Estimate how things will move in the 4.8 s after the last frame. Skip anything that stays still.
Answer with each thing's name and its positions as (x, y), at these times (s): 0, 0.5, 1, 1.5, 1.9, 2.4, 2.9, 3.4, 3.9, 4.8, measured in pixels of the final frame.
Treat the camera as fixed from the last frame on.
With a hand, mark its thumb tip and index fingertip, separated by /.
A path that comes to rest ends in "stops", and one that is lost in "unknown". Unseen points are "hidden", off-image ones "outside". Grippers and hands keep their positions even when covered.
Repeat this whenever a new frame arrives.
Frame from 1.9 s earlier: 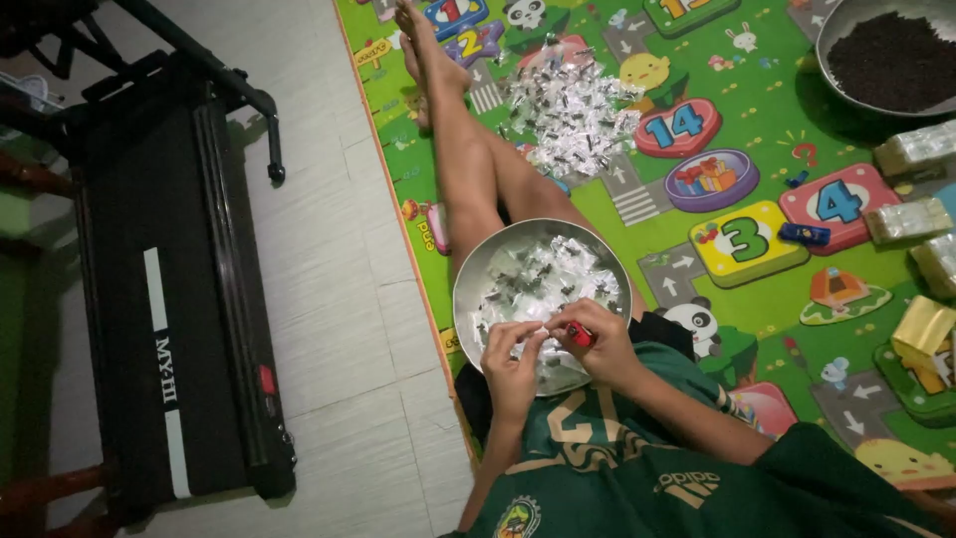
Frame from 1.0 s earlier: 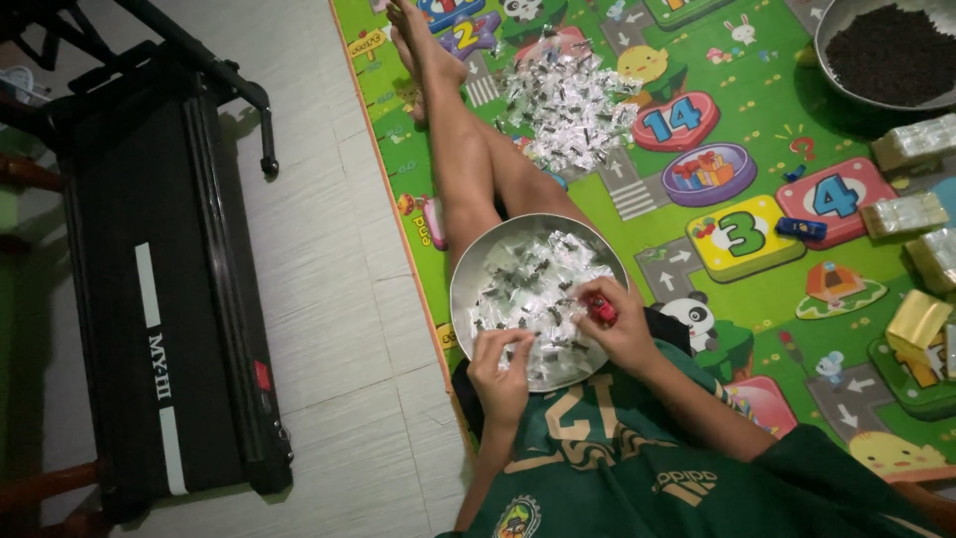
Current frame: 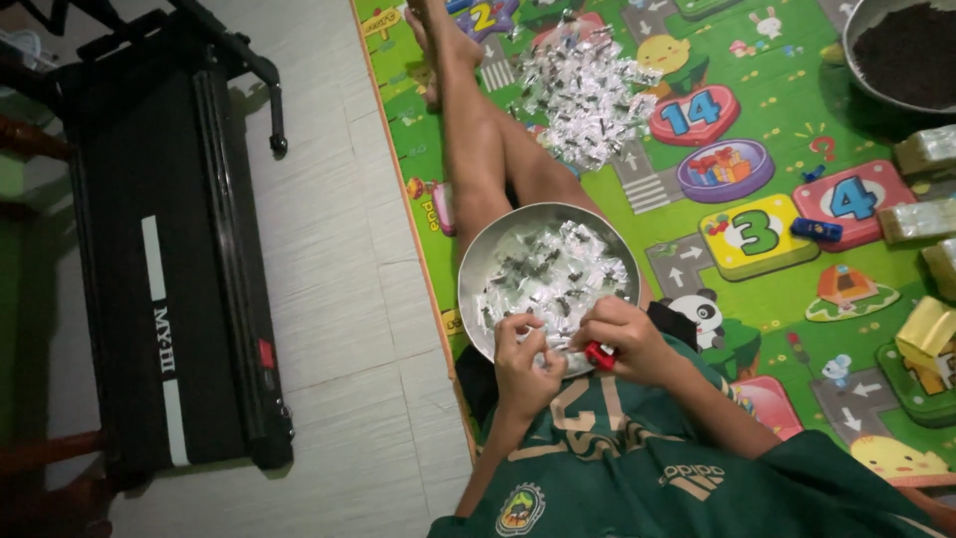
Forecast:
red lighter: (599, 356) (621, 326) (605, 319) (591, 329) (599, 332) (597, 343) (598, 333) (600, 347) stops
small clear packet with dark filling: (556, 350) (521, 340) (550, 330) (544, 339) (556, 345) (558, 353) (553, 345) stops
left hand: (553, 352)/(540, 359) (531, 331)/(533, 328) (557, 341)/(539, 310) (537, 324)/(539, 326) (552, 330)/(547, 334) (565, 339)/(559, 336) (541, 334)/(551, 336) (540, 335)/(549, 337) (546, 339)/(557, 342) (547, 339)/(558, 344)
right hand: (576, 346)/(581, 348) (584, 322)/(590, 319) (568, 328)/(570, 325) (562, 340)/(563, 336) (574, 346)/(570, 337) (567, 351)/(570, 347) (569, 343)/(570, 336) (607, 332)/(594, 354) (604, 341)/(596, 360) (604, 341)/(598, 363)

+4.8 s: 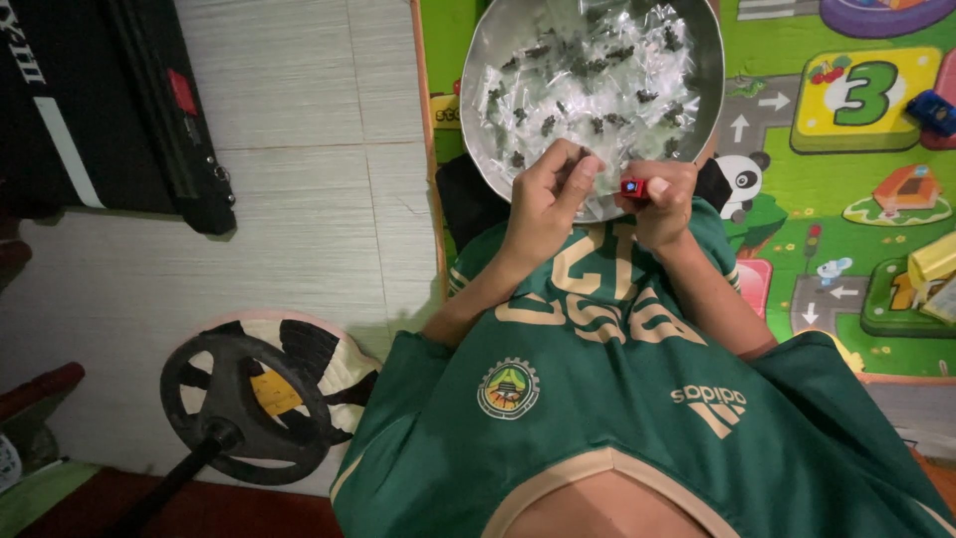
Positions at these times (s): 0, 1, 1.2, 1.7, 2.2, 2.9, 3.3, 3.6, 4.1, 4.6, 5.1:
red lighter: (633, 187) (637, 189) (638, 189) (642, 187) (645, 185) (647, 182) (649, 178) (652, 173) (678, 170) (680, 169) (705, 151)
small clear packet with dark filling: (602, 172) (604, 176) (606, 177) (612, 184) (616, 190) (619, 196) (620, 201) (620, 202) (610, 186) stops
left hand: (590, 163)/(600, 171) (594, 168)/(604, 176) (598, 170)/(608, 178) (603, 176)/(608, 188) (609, 180)/(609, 195) (610, 187)/(610, 201) (612, 193)/(610, 208) (612, 195)/(611, 208) (607, 183)/(606, 198) (607, 178)/(611, 187) (606, 175)/(606, 185)
right hand: (654, 178)/(626, 199) (654, 184)/(632, 205) (655, 183)/(632, 202) (656, 180)/(630, 198) (659, 180)/(631, 197) (664, 172)/(641, 196) (666, 170)/(637, 186) (669, 163)/(633, 183) (629, 182)/(614, 154) (633, 170)/(627, 153) (660, 154)/(676, 82)

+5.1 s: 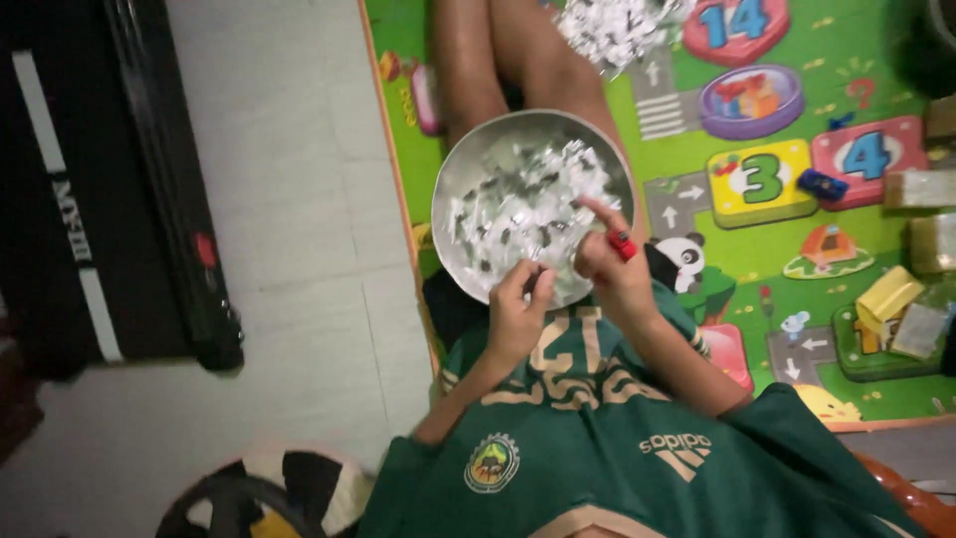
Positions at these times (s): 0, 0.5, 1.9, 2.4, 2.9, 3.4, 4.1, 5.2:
red lighter: (621, 244) (600, 249) (576, 270) (580, 272) (573, 280) (561, 278) (637, 166) (617, 228)
small clear packet with dark filling: (557, 279) (559, 274) (529, 272) (519, 269) (535, 273) (523, 268) (605, 165) hidden
left hand: (549, 272)/(553, 279) (553, 268)/(554, 283) (526, 262)/(524, 264) (498, 247)/(502, 248) (544, 266)/(531, 248) (519, 261)/(501, 238) (492, 252)/(486, 236) (507, 206)/(498, 171)
right hand: (587, 251)/(587, 199) (558, 255)/(560, 248) (540, 274)/(545, 273) (540, 276)/(539, 271) (541, 276)/(546, 275) (534, 283)/(540, 277) (605, 168)/(614, 181) (591, 220)/(584, 217)

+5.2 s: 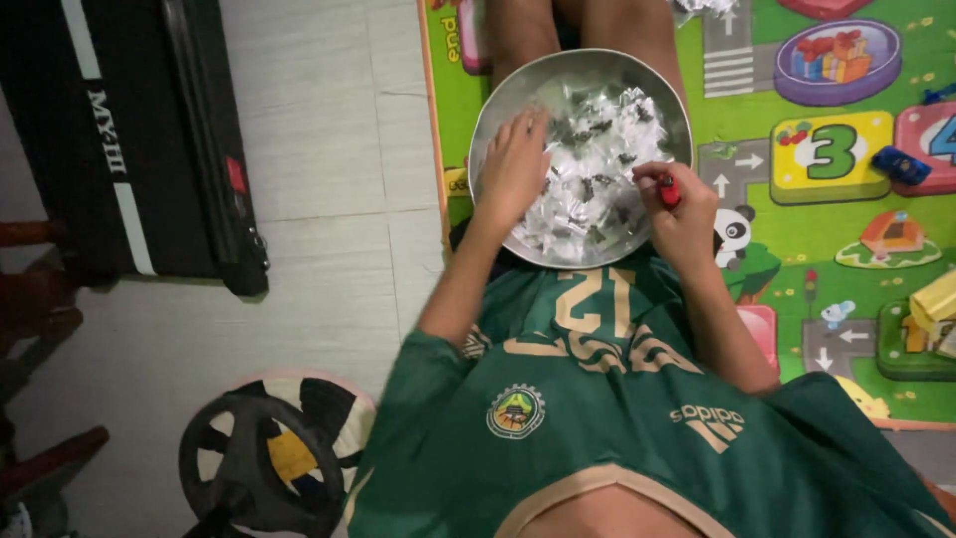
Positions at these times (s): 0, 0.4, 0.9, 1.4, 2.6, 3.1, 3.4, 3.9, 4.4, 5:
red lighter: (668, 191) (664, 204) (638, 205) (662, 200) (659, 229) (661, 237) (663, 240) (655, 226) (652, 229) (631, 228)
small clear packet with dark filling: hidden (559, 106) (577, 163) (596, 191) (595, 200) (593, 204) (594, 211) (604, 212) (606, 216) (598, 211)
left hand: (547, 156)/(543, 116) (551, 104)/(556, 85) (560, 163)/(577, 135) (606, 203)/(581, 148) (594, 210)/(581, 181) (594, 218)/(574, 184) (591, 220)/(582, 195) (595, 218)/(603, 200) (608, 210)/(608, 196) (610, 206)/(602, 204)
right hand: (640, 179)/(633, 175) (636, 194)/(633, 190) (583, 194)/(622, 152) (613, 184)/(624, 187) (606, 212)/(627, 197) (602, 219)/(615, 204) (605, 219)/(614, 206) (595, 214)/(605, 195) (602, 209)/(604, 200) (610, 202)/(609, 202)

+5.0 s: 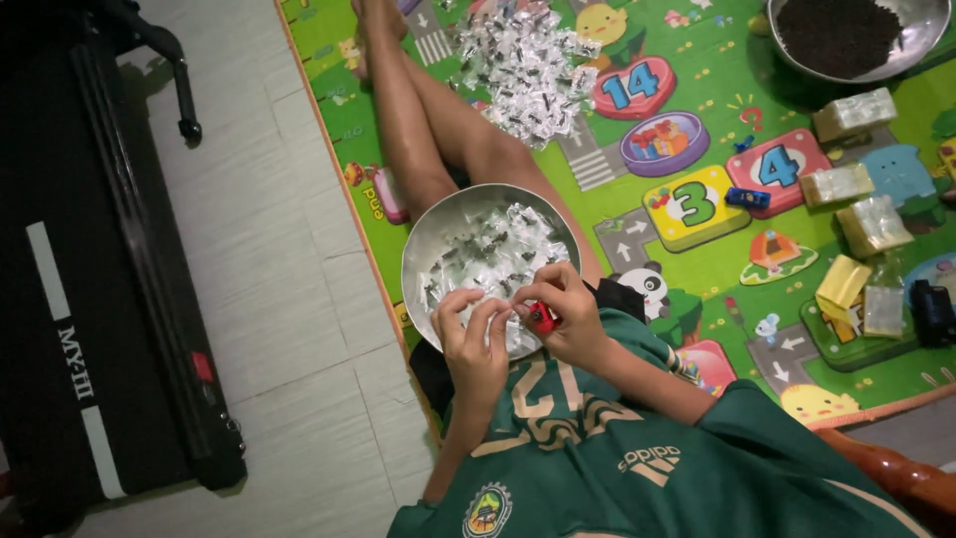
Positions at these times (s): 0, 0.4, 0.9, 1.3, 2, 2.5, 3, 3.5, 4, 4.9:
red lighter: (541, 317) (541, 319) (561, 302) (549, 315) (561, 314) (560, 288) (549, 316) (549, 327) stops
small clear packet with dark filling: (508, 311) (514, 321) (519, 310) (512, 313) (486, 320) (507, 304) (501, 309) (499, 319) stops
left hand: (512, 306)/(507, 305) (516, 311)/(512, 313) (514, 308)/(516, 306) (514, 310)/(512, 313) (481, 316)/(477, 324) (499, 297)/(500, 298) (482, 305)/(487, 311) (494, 312)/(497, 316) stops
right hand: (517, 301)/(517, 301) (524, 306)/(525, 308) (521, 307)/(525, 261) (524, 304)/(519, 280) (533, 303)/(533, 281) (521, 295)/(530, 283) (557, 289)/(540, 316) (553, 321)/(542, 339) (555, 318)/(551, 339) (545, 319)/(544, 342)

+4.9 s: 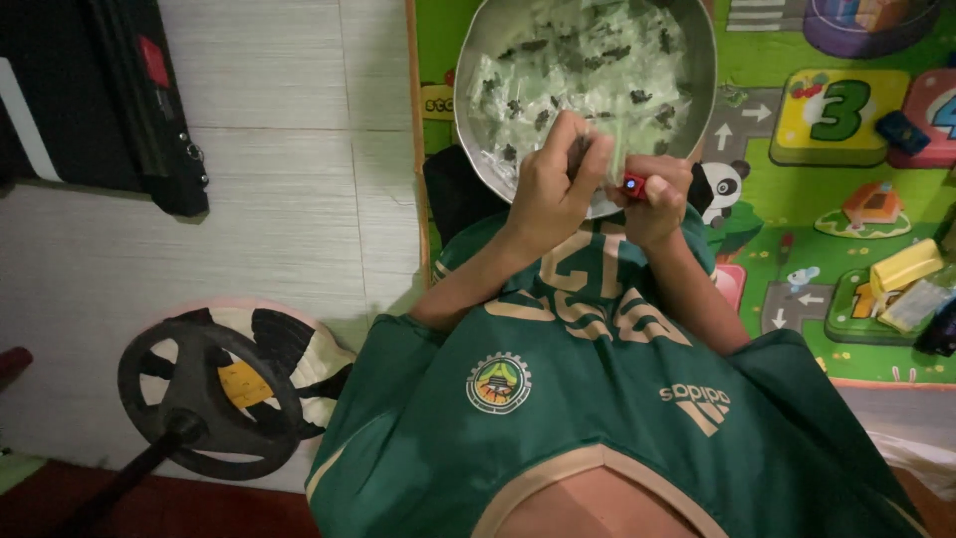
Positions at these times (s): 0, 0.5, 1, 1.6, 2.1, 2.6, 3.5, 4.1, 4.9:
red lighter: (635, 185) (636, 186) (637, 187) (638, 187) (641, 184) (643, 183) (643, 183) (649, 180) (655, 175)
small clear packet with dark filling: (608, 154) (611, 156) (613, 156) (614, 156) (616, 156) (619, 159) (622, 162) (626, 168) (632, 174)
left hand: (606, 143)/(602, 150) (612, 147)/(601, 155) (612, 144)/(605, 152) (612, 143)/(605, 150) (614, 143)/(608, 152) (618, 147)/(613, 153) (622, 149)/(615, 157) (626, 155)/(620, 164) (637, 166)/(621, 178)
right hand: (644, 171)/(616, 197) (630, 172)/(607, 205) (648, 177)/(614, 201) (655, 177)/(616, 201) (654, 173)/(617, 200) (663, 172)/(623, 199) (660, 174)/(625, 202) (669, 169)/(634, 197) (672, 165)/(639, 188)

